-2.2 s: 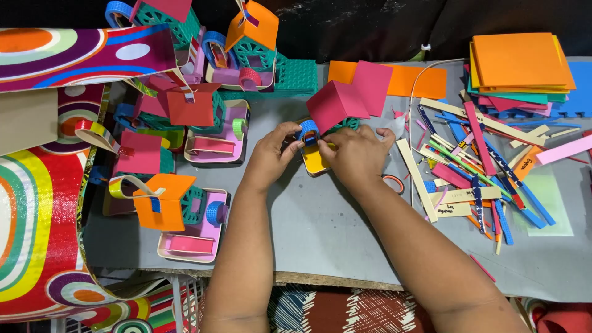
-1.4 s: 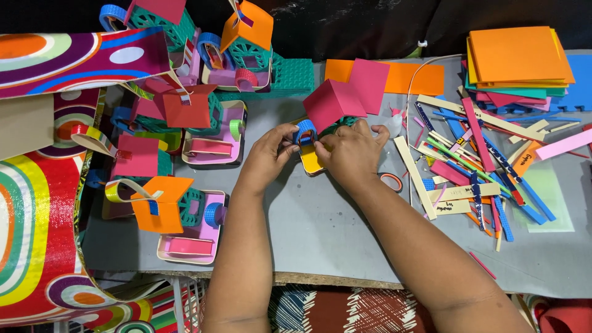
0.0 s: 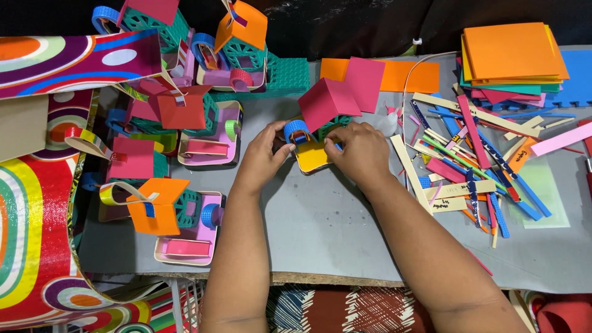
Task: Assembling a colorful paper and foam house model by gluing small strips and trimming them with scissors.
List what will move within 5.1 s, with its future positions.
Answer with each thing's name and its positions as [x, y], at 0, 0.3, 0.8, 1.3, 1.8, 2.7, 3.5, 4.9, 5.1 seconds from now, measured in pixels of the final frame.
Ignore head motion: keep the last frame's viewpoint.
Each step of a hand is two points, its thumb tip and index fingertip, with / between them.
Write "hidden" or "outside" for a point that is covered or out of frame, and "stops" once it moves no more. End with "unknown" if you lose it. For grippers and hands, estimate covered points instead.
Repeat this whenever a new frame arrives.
left hand: [295, 146]/[288, 123] [289, 140]/[281, 116] [294, 138]/[296, 125] [296, 138]/[298, 125] [295, 137]/[294, 121] [291, 144]/[292, 125] [284, 136]/[279, 118] [286, 149]/[276, 142] [294, 140]/[282, 136]
right hand: [327, 139]/[332, 139] [324, 141]/[329, 141] [327, 144]/[326, 142] [322, 145]/[324, 143] [317, 141]/[323, 142] [315, 139]/[320, 141] [322, 144]/[329, 140] [321, 137]/[326, 139] [320, 136]/[324, 138]

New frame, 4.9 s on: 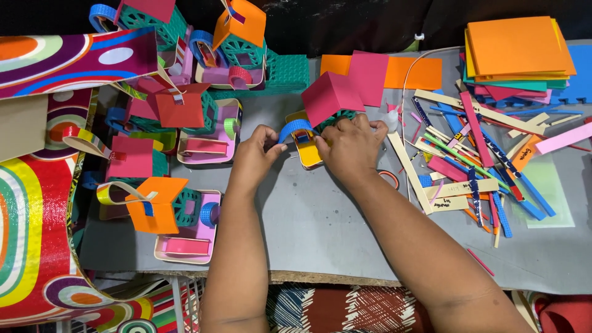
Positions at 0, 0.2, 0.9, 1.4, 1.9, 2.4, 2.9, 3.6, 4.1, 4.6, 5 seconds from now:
pink-roofed teal house model on yellow base: [329, 117] [331, 116] [331, 118] [329, 120] [329, 120] [329, 121] [318, 132] [328, 88] [282, 102] [287, 110] [289, 118]
blue looped strip piece: [297, 130] [299, 123] [294, 120] [236, 120] [252, 113] [259, 112] [270, 110] [257, 137] stops
black and orange scissors: [388, 179] [388, 179] [388, 179] [388, 179] [388, 179] [388, 179] [388, 179] [388, 179] [388, 179] [369, 182] [362, 183]
left hand: [285, 147]/[275, 140] [293, 139]/[280, 135] [280, 133]/[275, 114] [262, 126]/[249, 110] [263, 138]/[256, 118] [261, 138]/[261, 116] [267, 139]/[263, 114] [325, 171]/[283, 113] [275, 138]/[241, 104] [252, 139]/[247, 97] [239, 151]/[250, 93]
right hand: [321, 135]/[326, 137] [319, 134]/[323, 137] [319, 140]/[326, 138] [339, 128]/[337, 124] [363, 104]/[361, 101] [348, 113]/[348, 103] [325, 145]/[333, 88] [320, 137]/[382, 108] [285, 183]/[291, 144] [326, 167]/[314, 157] [380, 195]/[373, 174]

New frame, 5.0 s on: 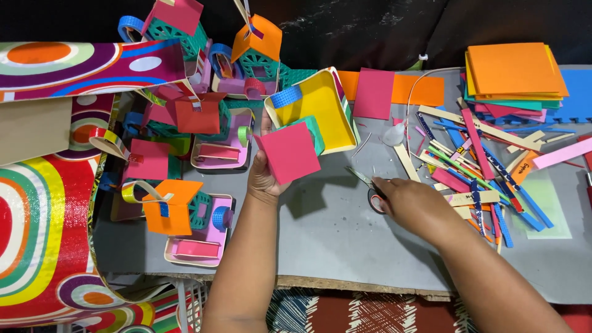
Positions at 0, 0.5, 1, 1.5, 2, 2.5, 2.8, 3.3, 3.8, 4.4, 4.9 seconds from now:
pink-roofed teal house model on yellow base: [303, 127] [300, 127] [310, 133] [328, 132] [312, 116] [318, 118] stops
black and orange scissors: [372, 190] [380, 199] [379, 141] [387, 153] [349, 187] [349, 182] [348, 180] stops
left hand: [257, 155]/[267, 103] [256, 155]/[269, 104] [276, 165]/[278, 107] [294, 164]/[290, 116] [296, 150]/[277, 121] [306, 153]/[286, 122] [307, 154]/[286, 123] [308, 155]/[288, 123] [308, 155]/[287, 122] [308, 158]/[286, 123] [308, 160]/[285, 124]
right hand: [386, 203]/[379, 183] [390, 210]/[381, 201] [359, 153]/[371, 118] [364, 158]/[380, 138] [336, 200]/[334, 178] [335, 198]/[334, 175] [335, 195]/[334, 173] stops

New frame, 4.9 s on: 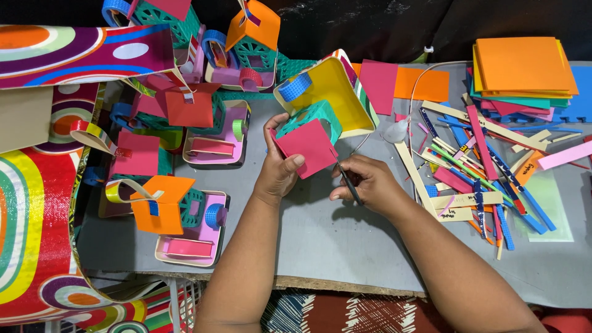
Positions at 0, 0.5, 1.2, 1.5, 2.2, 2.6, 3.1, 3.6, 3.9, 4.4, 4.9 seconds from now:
pink-roofed teal house model on yellow base: [318, 114] [324, 117] [324, 117] [330, 121] [332, 122] [329, 120] [333, 122] stops
left hand: [305, 159]/[282, 119] [313, 164]/[292, 122] [312, 166]/[292, 123] [319, 169]/[298, 123] [322, 173]/[299, 125] [319, 170]/[296, 124] [324, 174]/[300, 127] [323, 172]/[298, 125] [322, 173]/[298, 125] [324, 175]/[300, 126] [325, 178]/[303, 129]
right hand: [329, 194]/[333, 172] [330, 193]/[336, 172] [329, 191]/[338, 170] [332, 192]/[339, 165] [331, 192]/[339, 164] [335, 192]/[360, 170] [342, 192]/[360, 178] [335, 189]/[359, 181] [333, 189]/[360, 182] [334, 187]/[364, 183] [332, 187]/[367, 184]

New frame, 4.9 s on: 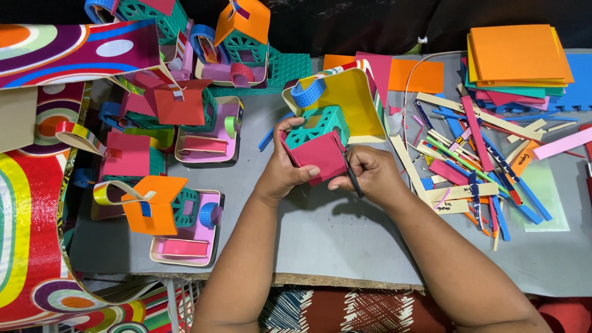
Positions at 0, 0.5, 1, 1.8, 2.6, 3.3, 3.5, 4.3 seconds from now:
pink-roofed teal house model on yellow base: [327, 119] [329, 120] [329, 120] [328, 120] [331, 123] [325, 119] [319, 113] [315, 114]
black and orange scissors: [350, 169] [350, 168] [350, 168] [351, 167] [352, 167] [363, 159] [406, 143] [367, 165]
thin pink foam sliver: hidden hidden hidden hidden hidden [338, 133] [327, 127] [324, 129]
left hand: [320, 173]/[296, 124] [322, 175]/[298, 125] [323, 175]/[298, 124] [324, 176]/[299, 125] [325, 177]/[300, 126] [320, 171]/[293, 120] [299, 162]/[283, 115] [289, 162]/[277, 115]
right hand: [327, 183]/[362, 178] [327, 182]/[361, 177] [328, 183]/[363, 178] [328, 179]/[364, 178] [329, 180]/[364, 178] [336, 170]/[368, 174] [376, 157]/[393, 149] [376, 176]/[375, 172]

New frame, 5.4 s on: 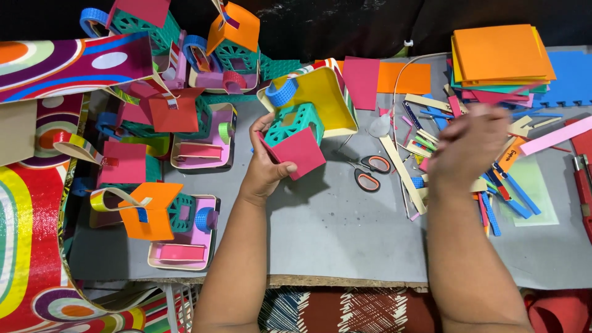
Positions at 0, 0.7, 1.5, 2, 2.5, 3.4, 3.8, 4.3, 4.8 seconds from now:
pink-roofed teal house model on yellow base: [304, 117] [300, 114] [313, 128] [317, 127] [305, 117] [308, 133] [332, 142] [331, 128] [308, 118]
black and orange scissors: [364, 169] [358, 170] [367, 158] [366, 165] [360, 162] [384, 134] [389, 146] [381, 154] [347, 172]
left hand: [290, 165]/[271, 117] [283, 161]/[265, 117] [314, 158]/[290, 152] [314, 156]/[302, 155] [300, 157]/[266, 114] [329, 173]/[276, 138] [329, 179]/[293, 146] [314, 165]/[277, 111] [299, 150]/[252, 114]
right hand: [482, 109]/[473, 112] [369, 187]/[356, 170] [371, 174]/[365, 151] [357, 179]/[354, 154] [347, 182]/[348, 146] [369, 130]/[377, 115] [362, 150]/[388, 123] [357, 154]/[383, 128] [335, 178]/[332, 178]

